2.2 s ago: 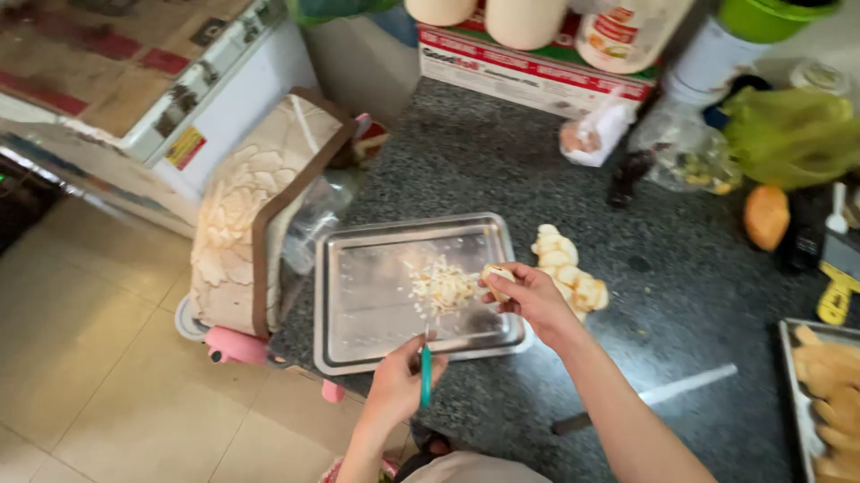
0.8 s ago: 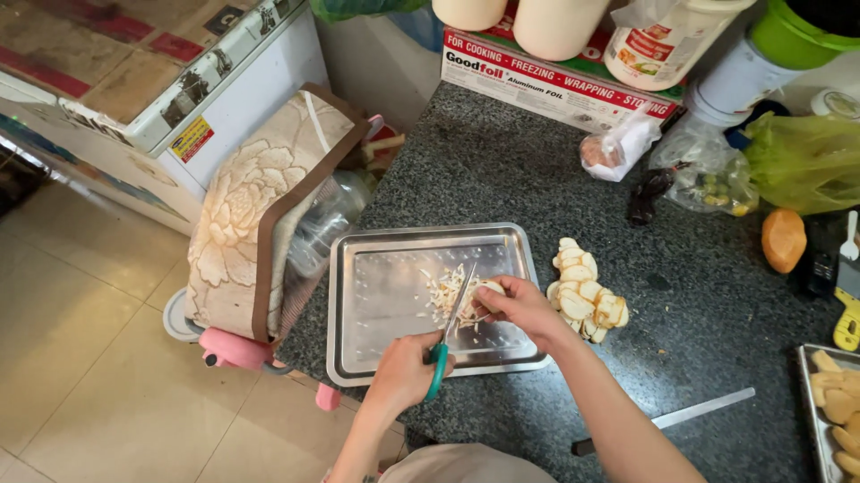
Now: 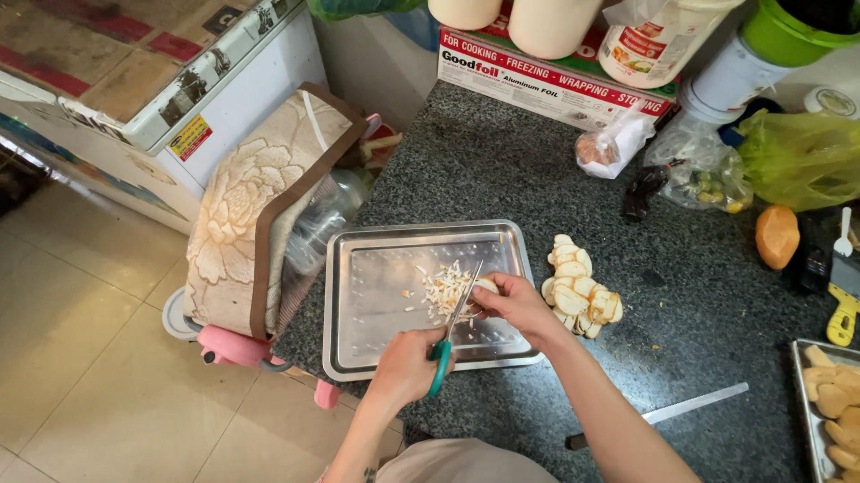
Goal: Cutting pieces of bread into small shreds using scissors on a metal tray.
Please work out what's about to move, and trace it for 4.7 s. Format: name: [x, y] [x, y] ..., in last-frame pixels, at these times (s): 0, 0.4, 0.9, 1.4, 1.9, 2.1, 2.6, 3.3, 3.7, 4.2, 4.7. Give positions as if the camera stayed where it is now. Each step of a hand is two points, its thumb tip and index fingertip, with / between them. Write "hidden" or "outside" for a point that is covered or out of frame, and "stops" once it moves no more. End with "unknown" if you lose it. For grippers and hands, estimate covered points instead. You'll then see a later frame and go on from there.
left hand: [450, 361]/[445, 355] [448, 356]/[443, 334] [452, 358]/[448, 339] [452, 355]/[450, 343] [456, 356]/[446, 330] [454, 357]/[450, 345] [452, 355]/[452, 342] [451, 356]/[449, 341] [450, 357]/[452, 347] [453, 356]/[443, 327] [449, 356]/[446, 353]

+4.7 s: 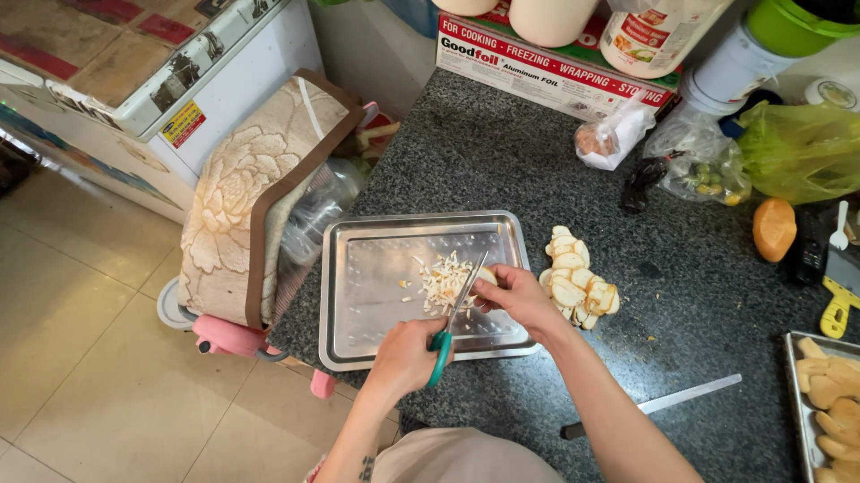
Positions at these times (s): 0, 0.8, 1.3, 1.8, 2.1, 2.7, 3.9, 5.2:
left hand: [449, 349]/[446, 346] [454, 349]/[444, 323] [449, 349]/[450, 340] [453, 350]/[447, 319] [457, 351]/[451, 324] [455, 354]/[450, 349] stops

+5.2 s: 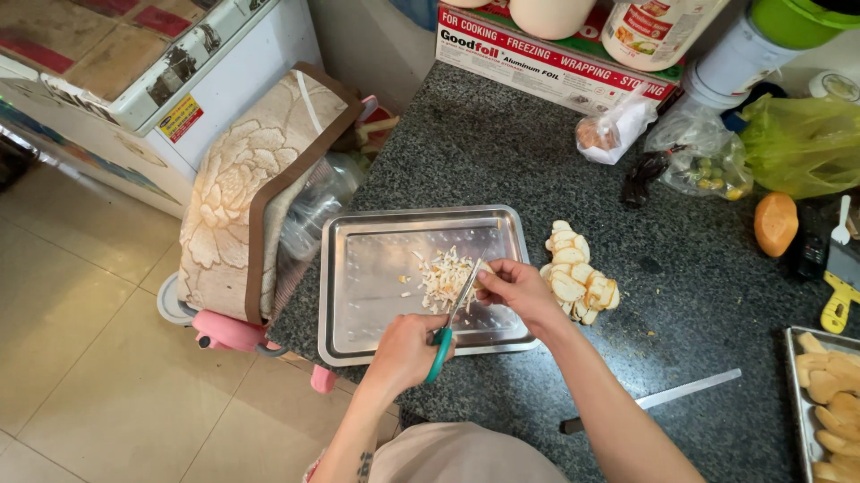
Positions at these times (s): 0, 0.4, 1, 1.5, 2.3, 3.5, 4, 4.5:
left hand: [455, 349]/[448, 344] [455, 344]/[448, 316] [454, 347]/[452, 342] [450, 342]/[447, 317] [454, 348]/[451, 340] [453, 349]/[451, 342] [454, 345]/[446, 315] [455, 347]/[453, 331]

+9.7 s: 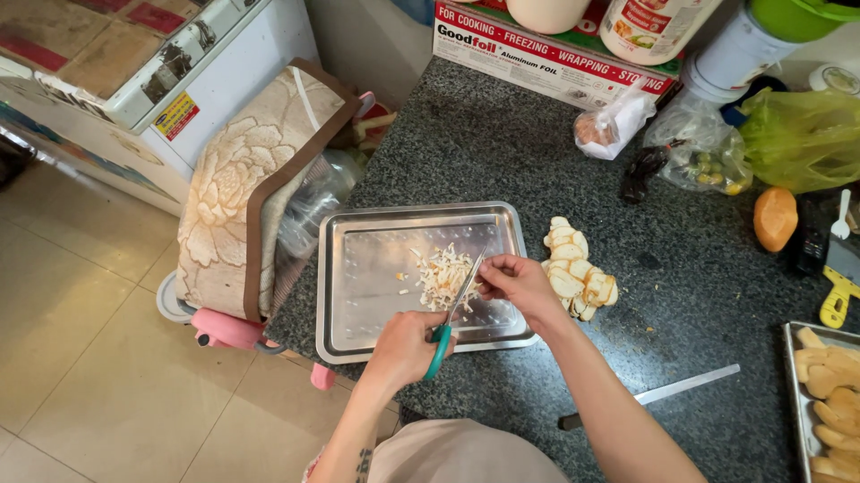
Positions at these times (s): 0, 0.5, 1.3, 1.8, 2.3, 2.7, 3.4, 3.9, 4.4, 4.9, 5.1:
left hand: [455, 345]/[454, 335] [456, 343]/[447, 316] [458, 342]/[452, 339] [464, 343]/[453, 321] [461, 344]/[447, 346] [454, 339]/[452, 327] [455, 332]/[443, 317] [464, 336]/[452, 331] [461, 338]/[451, 344] [444, 336]/[441, 308] [449, 345]/[444, 321]
right hand: [482, 268]/[481, 268] [483, 266]/[482, 265] [483, 267]/[481, 268] [483, 265]/[480, 264] [483, 265]/[482, 266] [483, 259]/[481, 260] [485, 258]/[493, 250] [478, 263]/[487, 257] [476, 265]/[485, 260] [491, 257]/[481, 263] [493, 272]/[485, 269]

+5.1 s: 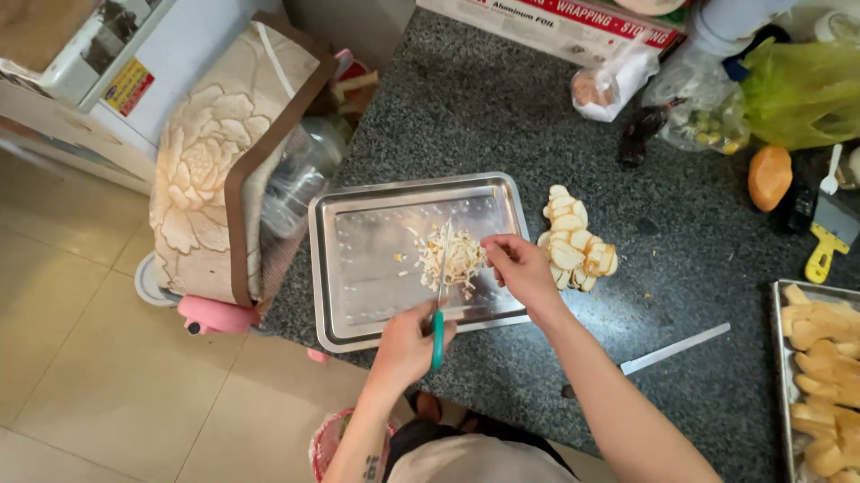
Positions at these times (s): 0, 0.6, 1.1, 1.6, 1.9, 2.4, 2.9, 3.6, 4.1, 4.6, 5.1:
teal-handled scissors: [439, 302] [452, 299] [519, 301] [542, 319] [528, 315] [546, 326] [507, 294] [505, 265] [503, 267] [505, 267] [499, 265]
small stack of bread slices: [602, 259] [602, 259] [596, 256] [610, 249] [632, 256] [623, 254] [559, 258] [554, 281] [552, 293] [551, 298] [547, 301]
rectangular steel tray: [421, 262] [421, 262] [421, 262] [463, 262] [467, 292] stops
left hand: [452, 330]/[445, 304] [468, 322]/[454, 306] [521, 326]/[502, 290] [545, 351]/[525, 311] [535, 350]/[516, 313] [559, 361]/[537, 327] [542, 315]/[511, 289] [533, 289]/[507, 255] stops
right hand: [492, 250]/[483, 246] [570, 262]/[566, 253] [585, 263]/[591, 257] [606, 262]/[607, 255] [635, 265]/[628, 249] [619, 252]/[606, 243] [557, 255]/[560, 244] [550, 274]/[542, 268] [544, 290]/[539, 290] [540, 296]/[539, 300] [536, 300]/[534, 305]

